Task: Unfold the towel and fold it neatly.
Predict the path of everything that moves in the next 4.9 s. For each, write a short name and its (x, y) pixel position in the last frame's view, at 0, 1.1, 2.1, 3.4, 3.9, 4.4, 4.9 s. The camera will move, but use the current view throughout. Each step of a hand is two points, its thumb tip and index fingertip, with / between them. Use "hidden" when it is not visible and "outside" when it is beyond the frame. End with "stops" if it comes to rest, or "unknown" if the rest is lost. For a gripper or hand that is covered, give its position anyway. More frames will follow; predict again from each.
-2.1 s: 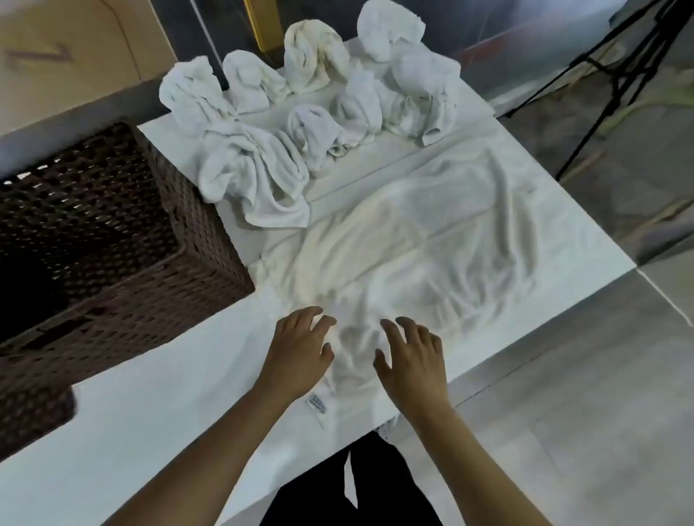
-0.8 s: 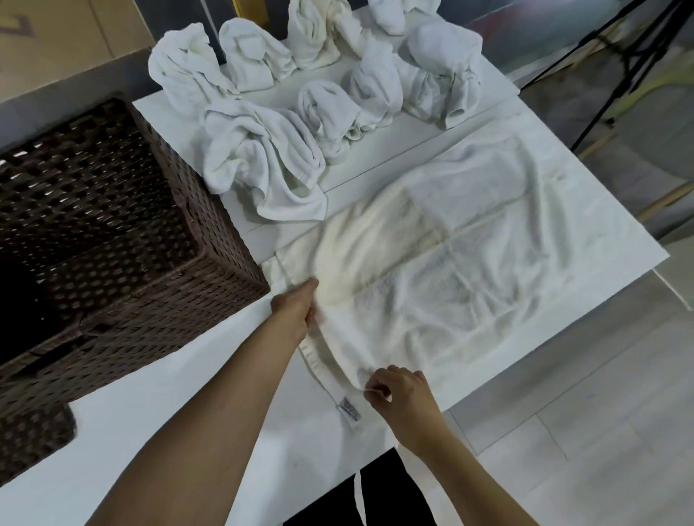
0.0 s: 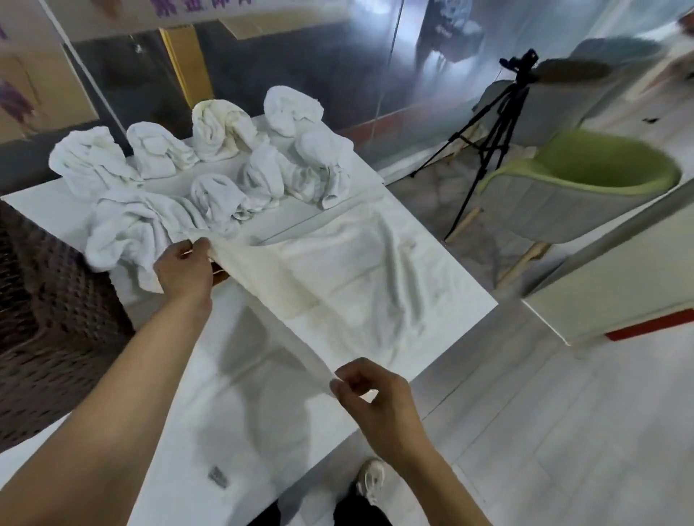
white towel with yellowish stain: (331, 284) (398, 266) (382, 280) (372, 241) (359, 248) stops
left hand: (204, 241)/(204, 244) (377, 186)/(375, 190) (366, 351)/(369, 351) (335, 283)/(328, 280) (294, 237)/(293, 244) (300, 255)/(283, 258) (325, 271)/(320, 274)
right hand: (335, 385)/(338, 391) (463, 278)/(463, 282) (443, 290)/(443, 286) (432, 213)/(427, 216) (383, 199)/(387, 205) (382, 213)/(384, 203) (367, 241)/(360, 237)

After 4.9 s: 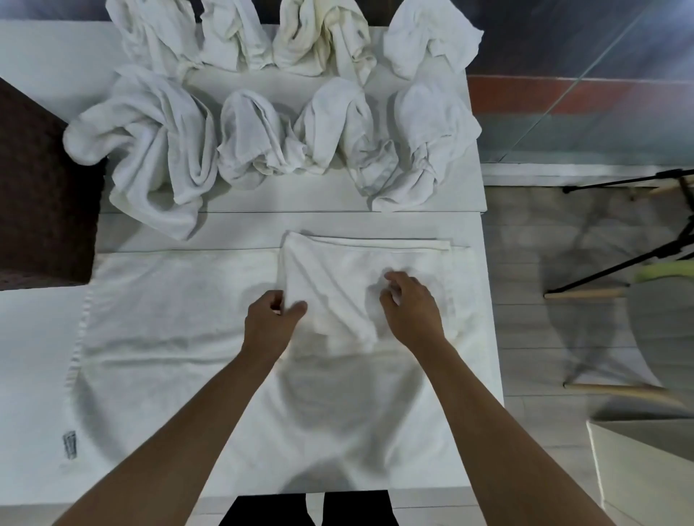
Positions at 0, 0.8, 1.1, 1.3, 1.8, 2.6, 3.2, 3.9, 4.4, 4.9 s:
white towel with yellowish stain: (363, 293) (411, 289) (410, 289) (410, 287) (401, 285) (28, 422) outside outside outside outside
left hand: (303, 303)/(295, 304) (397, 344)/(410, 318) (381, 315)/(370, 295) (394, 311)/(377, 313) (384, 298)/(364, 284) outside outside outside outside outside
right hand: (387, 293)/(385, 280) (446, 281)/(451, 264) (445, 292)/(439, 275) (430, 313)/(427, 292) (433, 284)/(436, 250) (49, 421)/(28, 405) outside outside outside outside

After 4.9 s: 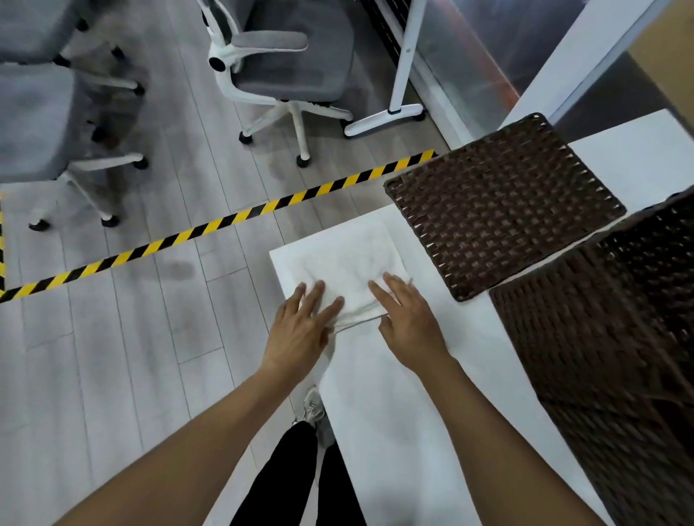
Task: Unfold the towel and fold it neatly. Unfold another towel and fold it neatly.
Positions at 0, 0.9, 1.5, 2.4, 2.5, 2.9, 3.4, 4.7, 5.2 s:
white towel with yellowish stain: (347, 277) (360, 269) (360, 269) (360, 269) (360, 269) (360, 269) hidden hidden hidden
left hand: (324, 337)/(334, 304) (425, 388)/(461, 371) outside outside outside outside outside outside outside
right hand: (388, 317)/(375, 282) (488, 431)/(525, 395) outside outside outside outside outside outside outside

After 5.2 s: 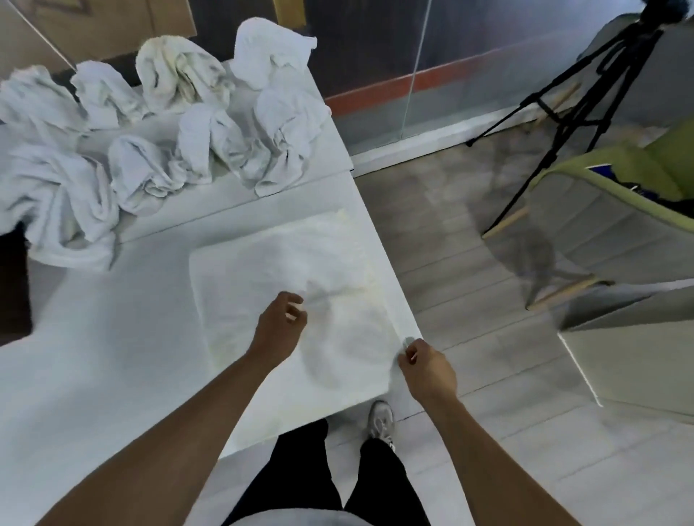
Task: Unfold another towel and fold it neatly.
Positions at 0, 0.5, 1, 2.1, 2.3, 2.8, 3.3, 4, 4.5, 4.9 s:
white hand towel: (298, 320) (301, 324) (304, 337) (303, 309) (307, 303) (298, 303) (297, 301) (277, 302) (304, 298) (309, 301)
left hand: (304, 314)/(302, 305) (238, 431)/(238, 412) (246, 440)/(243, 449) (192, 300)/(193, 307) (200, 288)/(199, 299) (239, 338)/(217, 317) (238, 350)/(221, 356) (245, 324)/(228, 319) (348, 325)/(333, 313) (280, 333)/(265, 317)
right hand: (404, 351)/(410, 359) (401, 356)/(416, 357) (417, 368)/(419, 357) (366, 244)/(372, 258) (365, 241)/(371, 254) (322, 289)/(310, 269) (301, 296)/(294, 271) (328, 307)/(322, 297) (323, 281)/(339, 292) (330, 286)/(338, 263)

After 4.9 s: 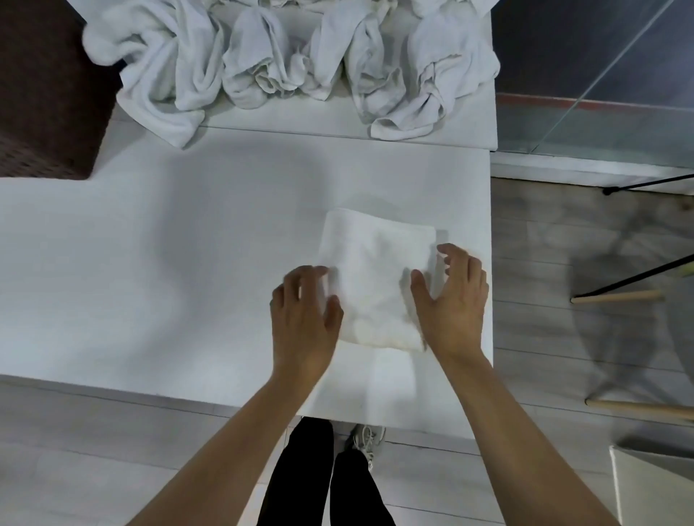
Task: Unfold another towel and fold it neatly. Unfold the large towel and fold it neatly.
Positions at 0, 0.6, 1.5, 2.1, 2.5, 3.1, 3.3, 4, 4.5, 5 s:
white hand towel: (377, 280) (369, 278) (85, 310) outside outside outside outside outside outside outside
left hand: (332, 301)/(323, 274) (340, 292)/(320, 285) outside outside outside outside outside outside outside outside
right hand: (414, 275)/(437, 253) (416, 318)/(409, 290) (14, 315)/outside outside outside outside outside outside outside outside

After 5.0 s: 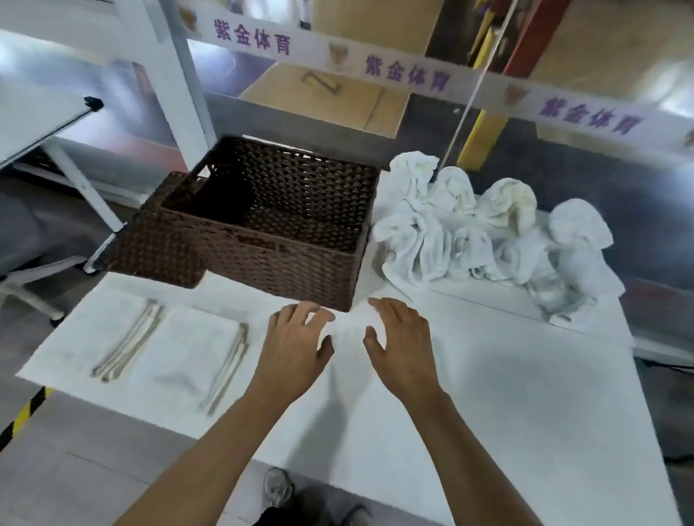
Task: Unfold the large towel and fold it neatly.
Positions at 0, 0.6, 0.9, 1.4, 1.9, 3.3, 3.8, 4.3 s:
large white towel: (412, 247) (412, 247) (412, 247) (417, 233) (406, 258) (441, 343) (453, 378) (476, 391)
left hand: (323, 343)/(329, 321) (408, 327)/(416, 310) (426, 291)/(432, 272) (443, 270)/(437, 247) (422, 302)/(414, 293) (454, 380)/(434, 366) (516, 476)/(481, 417) outside/(497, 429)
right hand: (373, 331)/(374, 304) (468, 327)/(467, 306) (476, 302)/(478, 282) (465, 275)/(464, 249) (460, 276)/(459, 254) (499, 333)/(498, 336) (536, 373)/(528, 365) (552, 399)/(560, 378)

